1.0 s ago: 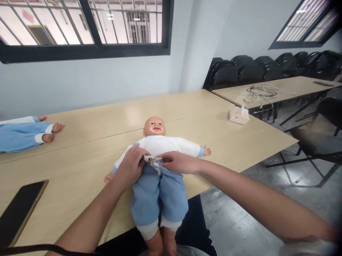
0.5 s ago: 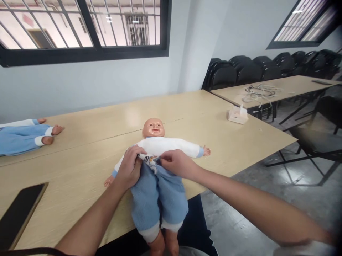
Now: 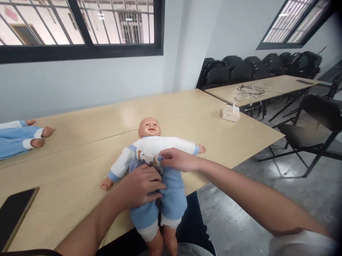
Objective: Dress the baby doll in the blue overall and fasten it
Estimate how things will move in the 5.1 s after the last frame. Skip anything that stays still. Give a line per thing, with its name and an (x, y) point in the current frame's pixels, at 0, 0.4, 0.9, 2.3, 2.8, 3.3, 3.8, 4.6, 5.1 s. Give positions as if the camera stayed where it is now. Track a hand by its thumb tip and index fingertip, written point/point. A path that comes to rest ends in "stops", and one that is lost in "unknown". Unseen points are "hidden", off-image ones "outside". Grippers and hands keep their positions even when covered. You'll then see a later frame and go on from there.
baby doll in white top: (153, 148) (152, 148) (154, 149) (153, 147) (154, 146) (155, 145) (155, 147) (160, 147) (158, 147)
blue overall with elephant bib: (159, 183) (159, 182) (157, 181) (156, 173) (155, 171) (157, 171) (158, 178) (165, 179) (166, 177)
left hand: (163, 195)/(166, 190) (170, 205)/(174, 193) (181, 209)/(179, 205) (178, 225)/(178, 208) (179, 220)/(176, 207) (180, 221)/(176, 209) (170, 145)/(176, 142) (168, 139)/(167, 143) (168, 153)/(171, 146)
right hand: (160, 163)/(161, 165) (163, 153)/(170, 161) (166, 154)/(173, 159) (163, 134)/(163, 138) (165, 148)/(165, 144) (170, 137)/(166, 128) (200, 154)/(204, 146) (176, 147)/(174, 151) (179, 143)/(177, 146)

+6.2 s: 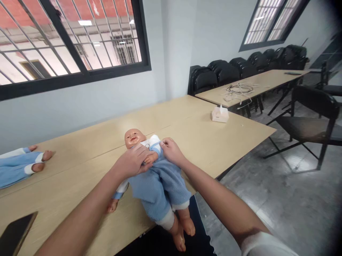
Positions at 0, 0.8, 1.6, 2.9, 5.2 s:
baby doll in white top: (144, 156) (143, 156) (143, 155) (149, 146) (148, 137)
blue overall with elephant bib: (157, 181) (159, 182) (158, 178) (146, 157) hidden
left hand: (152, 163)/(152, 157) (156, 157)/(155, 151) (130, 164)/(129, 156) (135, 159)/(131, 161) unknown
right hand: (161, 143)/(161, 146) (158, 157)/(156, 149) (178, 148)/(178, 147) (141, 141)/(139, 141) (145, 134)/(143, 128)

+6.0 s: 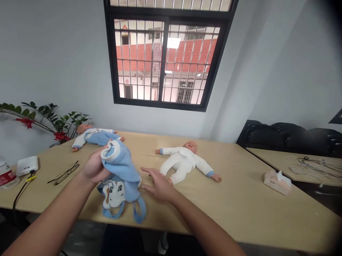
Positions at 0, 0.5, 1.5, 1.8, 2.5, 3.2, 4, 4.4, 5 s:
blue overall with elephant bib: (121, 178) (121, 180) (176, 137) (177, 147) (175, 186) (179, 187) (180, 188) (180, 191) (179, 195)
left hand: (115, 140)/(117, 146) (113, 147)/(118, 148) (157, 114)/(157, 112) (161, 141)/(162, 140) (168, 181)/(165, 170) (167, 164)/(170, 165) (172, 185)/(173, 183) (172, 187)/(174, 186) (172, 210)/(176, 199)
right hand: (141, 188)/(139, 173) (137, 195)/(140, 178) (204, 130)/(198, 130) (195, 163)/(187, 160) (178, 172)/(181, 164) (173, 170)/(175, 168) (177, 173)/(172, 171) (179, 180)/(176, 181) (181, 199)/(178, 197)

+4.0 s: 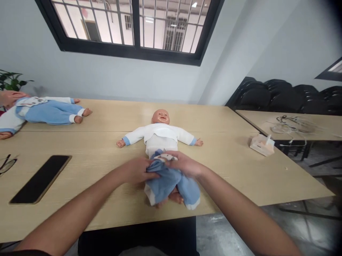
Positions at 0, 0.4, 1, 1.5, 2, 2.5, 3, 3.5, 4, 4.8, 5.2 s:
blue overall with elephant bib: (168, 179) (168, 184) (167, 187) (160, 198) (169, 195) (170, 192) (169, 192) (175, 214) (167, 203) (155, 200) (152, 198)
left hand: (157, 176)/(159, 168) (157, 183)/(161, 174) (157, 213)/(163, 191) (151, 203)/(156, 198) (154, 230)/(155, 204) (147, 202)/(151, 196) (152, 203)/(158, 189) (152, 227)/(155, 230) (145, 213)/(148, 210) (137, 177)/(127, 172) (141, 175)/(135, 165)
right hand: (163, 163)/(157, 158) (167, 169)/(163, 171) (170, 190)/(165, 188) (168, 176)/(171, 153) (168, 176)/(165, 164) (173, 172)/(176, 160) (165, 199)/(166, 196) (149, 170)/(161, 174) (159, 140)/(155, 146) (146, 165)/(150, 158) (145, 160)/(146, 157)

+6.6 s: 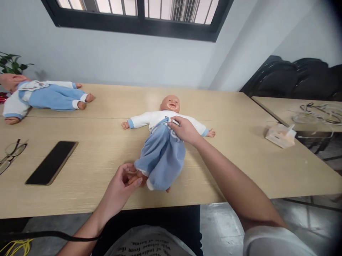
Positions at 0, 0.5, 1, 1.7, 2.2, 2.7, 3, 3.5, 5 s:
blue overall with elephant bib: (162, 155) (168, 148) (160, 163) (163, 165) (170, 155) (168, 156) (169, 156) (170, 156) (176, 181)
left hand: (142, 176)/(135, 166) (139, 180)/(133, 164) (153, 163)/(157, 140) (150, 144)/(150, 146) (173, 142)/(176, 139) (175, 155)/(176, 146) (175, 142)/(176, 135) (174, 141)/(173, 134) (166, 186)/(171, 189)
right hand: (170, 123)/(166, 122) (183, 120)/(183, 116) (169, 175)/(156, 159) (179, 166)/(176, 153) (194, 132)/(190, 136) (185, 141)/(180, 135) (181, 144)/(176, 145) (184, 149)/(177, 149) (198, 132)/(190, 138)

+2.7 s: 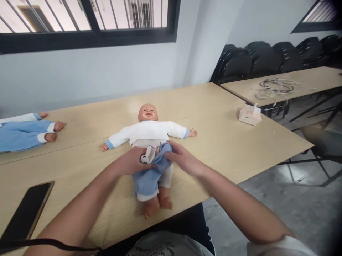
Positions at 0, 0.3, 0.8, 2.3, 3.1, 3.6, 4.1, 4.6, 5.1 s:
blue overall with elephant bib: (151, 169) (152, 169) (154, 168) (166, 191) (157, 186) (161, 170) (163, 171) (163, 168) (161, 155)
left hand: (157, 167)/(158, 156) (153, 154)/(155, 145) (152, 153)/(153, 145) (156, 201)/(161, 203) (147, 178)/(132, 179) (160, 186)/(158, 179) (150, 180)/(153, 176) (160, 183)/(155, 172) (171, 204)/(175, 197)
right hand: (161, 153)/(156, 146) (160, 155)/(156, 156) (163, 159)/(159, 160) (174, 137)/(169, 144) (157, 161)/(164, 147) (159, 164)/(167, 149) (163, 161)/(164, 153) (176, 157)/(165, 156) (169, 132)/(169, 138)

